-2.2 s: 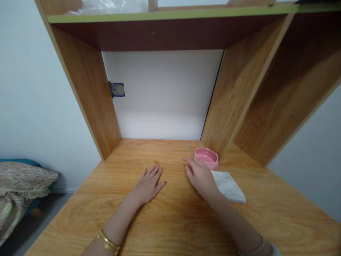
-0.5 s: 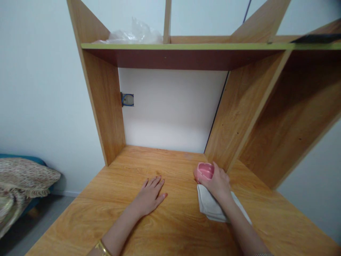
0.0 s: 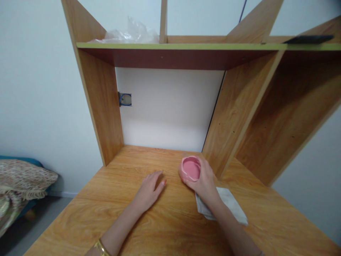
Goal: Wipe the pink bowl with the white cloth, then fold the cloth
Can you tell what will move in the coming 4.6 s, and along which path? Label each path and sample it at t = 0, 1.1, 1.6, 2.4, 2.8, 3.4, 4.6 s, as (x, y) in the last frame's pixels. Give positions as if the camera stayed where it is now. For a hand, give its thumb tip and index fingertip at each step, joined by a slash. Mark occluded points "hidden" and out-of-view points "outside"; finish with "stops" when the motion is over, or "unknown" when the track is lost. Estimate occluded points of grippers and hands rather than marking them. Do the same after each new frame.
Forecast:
pink faceted bowl: (191, 169) (128, 166) stops
white cloth: (224, 205) (224, 205) (224, 205) (224, 205) (224, 205) (187, 194) (178, 201)
left hand: (165, 183)/(164, 173) (122, 166)/(125, 169) unknown
right hand: (185, 176)/(196, 157) (174, 186)/(179, 165) (170, 195)/(169, 177) (187, 187)/(191, 172) (200, 193)/(197, 176) (174, 200)/(169, 178) (195, 186)/(190, 182)

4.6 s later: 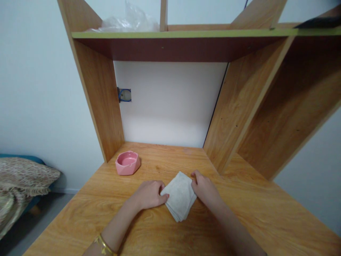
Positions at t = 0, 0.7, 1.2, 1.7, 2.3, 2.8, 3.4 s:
white cloth: (180, 196) (135, 190) (123, 186) stops
left hand: (168, 196)/(164, 196) (119, 184)/(117, 184) (120, 164)/(114, 161) (164, 186)/(168, 181) (163, 191)/(168, 183) stops
right hand: (197, 180)/(192, 177) (180, 187)/(177, 179) (180, 188)/(176, 181) (179, 188)/(174, 181) stops

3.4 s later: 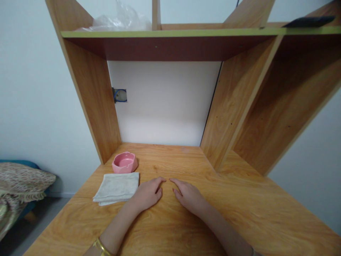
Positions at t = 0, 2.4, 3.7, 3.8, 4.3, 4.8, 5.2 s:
pink faceted bowl: (125, 163) (125, 163) (151, 173) (152, 173) (156, 178) (162, 180) (161, 182)
white cloth: (117, 188) (179, 179) (177, 180) (176, 181) (177, 179) (175, 178) (174, 178)
left hand: (161, 191)/(166, 182) (121, 163)/(118, 162) (142, 173)/(141, 159) (143, 174)/(142, 159) (148, 175)/(147, 161) (155, 175)/(156, 160) (157, 176)/(159, 163)
right hand: (176, 190)/(171, 180) (171, 199)/(173, 182) (180, 177)/(180, 182) (183, 174)/(183, 179) (187, 167)/(186, 174) (179, 173)/(177, 176) (173, 181)/(172, 181)

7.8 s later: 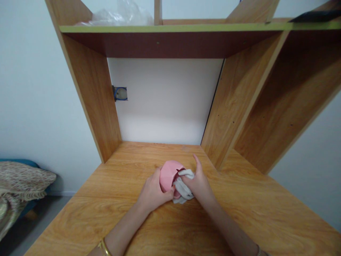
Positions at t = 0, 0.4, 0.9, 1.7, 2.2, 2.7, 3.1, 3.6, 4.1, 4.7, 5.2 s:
pink faceted bowl: (172, 176) (174, 180) (178, 168) (175, 171) (171, 176) (174, 169) (174, 168) (173, 173) (176, 178) (178, 166) (174, 173)
left hand: (173, 189)/(167, 169) (175, 197)/(172, 170) (179, 190)/(159, 159) (176, 189)/(168, 176) (172, 187)/(166, 168) (171, 179)/(160, 161) (176, 184)/(167, 175) (177, 187)/(169, 176) (178, 194)/(172, 176) (178, 188)/(168, 166) (177, 187)/(168, 172)
right hand: (183, 175)/(193, 156) (182, 178)/(187, 159) (188, 171)/(192, 157) (179, 175)/(189, 160) (181, 179)/(188, 159) (185, 176)/(188, 159) (180, 176)/(184, 161) (185, 175)/(190, 158) unknown

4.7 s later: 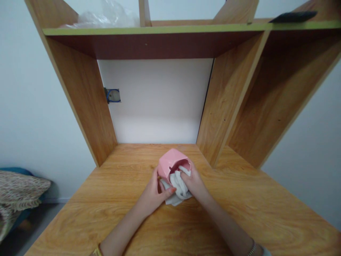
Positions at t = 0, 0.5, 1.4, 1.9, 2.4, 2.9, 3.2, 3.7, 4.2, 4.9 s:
pink faceted bowl: (173, 166) (169, 172) (169, 174) (169, 170) (167, 178) (169, 170) (169, 169) (168, 174) (164, 176) (170, 168)
white cloth: (178, 187) (180, 190) (178, 190) (179, 191) (180, 192) (178, 189) (179, 190) (181, 192) (178, 195) (179, 191)
left hand: (173, 188)/(163, 167) (172, 187)/(163, 172) (166, 181)/(157, 163) (170, 185)/(161, 169) (166, 188)/(160, 169) (166, 181)/(155, 161) (172, 187)/(161, 166) (169, 189)/(163, 171) (165, 183)/(159, 169) (171, 186)/(161, 169)
right hand: (181, 173)/(182, 158) (178, 175)/(187, 156) (181, 174)/(182, 159) (177, 175)/(181, 160) (177, 176)/(182, 157) (181, 173)/(183, 157) (178, 174)/(182, 157) (178, 175)/(186, 156) (176, 180)/(177, 159) (177, 175)/(182, 159)

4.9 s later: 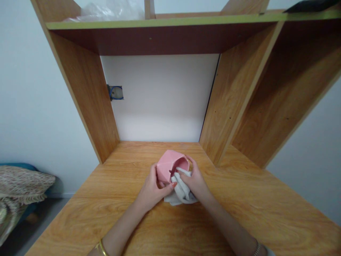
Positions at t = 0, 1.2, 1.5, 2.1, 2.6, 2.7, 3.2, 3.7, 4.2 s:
pink faceted bowl: (172, 166) (169, 178) (170, 178) (174, 167) (171, 177) (169, 177) (171, 172) (171, 168) (168, 178)
left hand: (174, 184)/(164, 167) (171, 182)/(167, 169) (171, 183)/(165, 168) (177, 184)/(168, 171) (172, 188)/(166, 169) (171, 187)/(165, 169) (169, 179)/(159, 160) (172, 180)/(159, 159) (170, 186)/(163, 164)

